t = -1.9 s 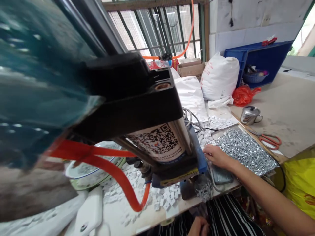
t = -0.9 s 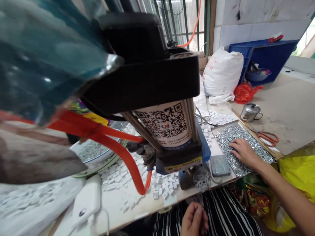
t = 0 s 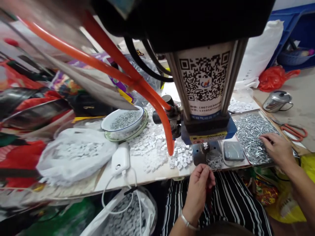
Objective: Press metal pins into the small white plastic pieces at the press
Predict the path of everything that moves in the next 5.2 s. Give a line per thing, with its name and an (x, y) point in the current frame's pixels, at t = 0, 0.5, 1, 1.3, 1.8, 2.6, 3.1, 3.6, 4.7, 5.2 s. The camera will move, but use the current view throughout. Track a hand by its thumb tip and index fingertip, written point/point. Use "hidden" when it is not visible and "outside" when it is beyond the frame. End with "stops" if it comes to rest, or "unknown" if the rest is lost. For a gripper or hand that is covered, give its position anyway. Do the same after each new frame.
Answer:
small white plastic piece: hidden hidden hidden hidden hidden (204, 165) (204, 165) (213, 158) (205, 145) (203, 145)
small metal pin: hidden (255, 140) (214, 168) (211, 172) hidden hidden hidden hidden hidden hidden
left hand: (209, 166)/(210, 173) (210, 165)/(212, 173) (213, 168)/(216, 176) (210, 170)/(215, 177) (189, 161)/(193, 156) (206, 169)/(204, 164) (206, 168)/(204, 164) (208, 157)/(207, 155) (208, 146)/(207, 143) (206, 146)/(205, 143)
right hand: (261, 138)/(259, 138) (254, 143)/(253, 144) (216, 166)/(215, 173) (216, 173)/(210, 175) unknown

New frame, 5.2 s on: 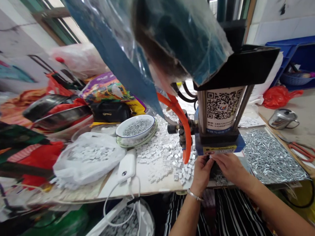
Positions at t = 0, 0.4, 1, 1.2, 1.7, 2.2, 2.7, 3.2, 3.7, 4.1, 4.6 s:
small white plastic piece: (211, 157) (211, 155) (212, 156) (212, 156) (212, 156) (216, 160) stops
small metal pin: hidden hidden hidden hidden hidden hidden hidden hidden (252, 161) (224, 176) (223, 178)
left hand: (214, 157)/(212, 155) (215, 157)/(214, 156) (215, 157)/(217, 156) (215, 157)/(216, 156) (215, 157)/(213, 157) (214, 151)/(214, 156) (217, 179)/(218, 179) (219, 178)/(223, 181) (220, 177)/(222, 180) (220, 178)/(221, 181) (219, 179)/(221, 182)
right hand: (215, 158)/(207, 158) (219, 159)/(209, 157) (243, 177)/(239, 168) (243, 179)/(240, 171) (249, 173)/(244, 169) (253, 156)/(253, 152) (256, 156)/(257, 158) (263, 155)/(262, 156) (253, 162)/(253, 162) (229, 178)/(224, 181) (228, 180)/(223, 179)

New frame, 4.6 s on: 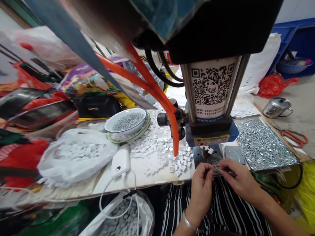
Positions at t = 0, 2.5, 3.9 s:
small white plastic piece: hidden (193, 157) (204, 174)
left hand: (213, 170)/(215, 173) (195, 155)/(193, 155) (208, 175)/(204, 170)
right hand: (221, 170)/(217, 170) (223, 193)/(215, 190) (208, 170)/(205, 175)

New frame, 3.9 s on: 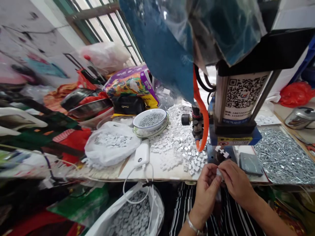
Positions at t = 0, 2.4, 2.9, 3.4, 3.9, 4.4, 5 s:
small white plastic piece: (219, 173) hidden (222, 175) (220, 178) (231, 168) (221, 149) (220, 150)
left hand: (223, 175)/(219, 170) (150, 138)/(152, 142) (224, 179)/(220, 175) (223, 181)/(219, 183) (220, 165)/(219, 163) (223, 150)/(219, 147) (223, 153)/(219, 148)
right hand: (223, 170)/(219, 174) (254, 176)/(251, 172) (230, 175)/(227, 177) (228, 181)/(218, 178) (235, 175)/(230, 172) (225, 149)/(221, 149) (225, 152)/(216, 150)

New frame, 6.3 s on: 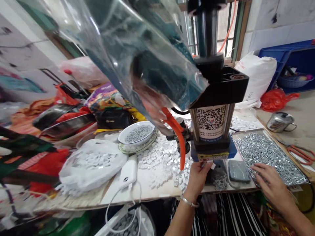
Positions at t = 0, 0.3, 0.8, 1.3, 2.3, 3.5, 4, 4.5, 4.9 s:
small metal pin: hidden hidden hidden hidden (235, 180) (229, 181) (225, 182) (224, 185) (224, 185)
left hand: (212, 161)/(213, 162) (214, 158)/(215, 160) (218, 185)/(221, 186) (212, 177)/(215, 179) (218, 191)/(223, 193) (217, 188)/(221, 192) (222, 186)/(228, 182) (223, 186)/(224, 187) (221, 189)/(226, 189)
right hand: (255, 175)/(250, 168) (256, 167)/(255, 163) (257, 168)/(256, 169) (263, 167)/(261, 167) (237, 181)/(235, 180) (231, 184)/(227, 181) (229, 186)/(225, 183) (228, 188)/(223, 185) (228, 187)/(224, 188)

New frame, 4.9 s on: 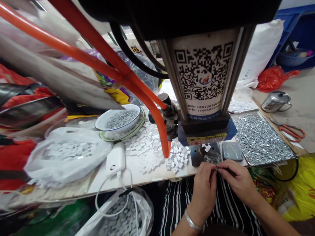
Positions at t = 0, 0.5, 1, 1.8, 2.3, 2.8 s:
left hand: (213, 172)/(219, 171) (214, 174)/(221, 176) (214, 176)/(220, 180) (211, 172)/(216, 172) (212, 170)/(218, 169) (216, 169)/(219, 173)
right hand: (220, 169)/(216, 170) (221, 171)/(217, 173) (222, 176)/(215, 178) (224, 169)/(217, 164) (221, 167)/(215, 164) (222, 171)/(217, 172)

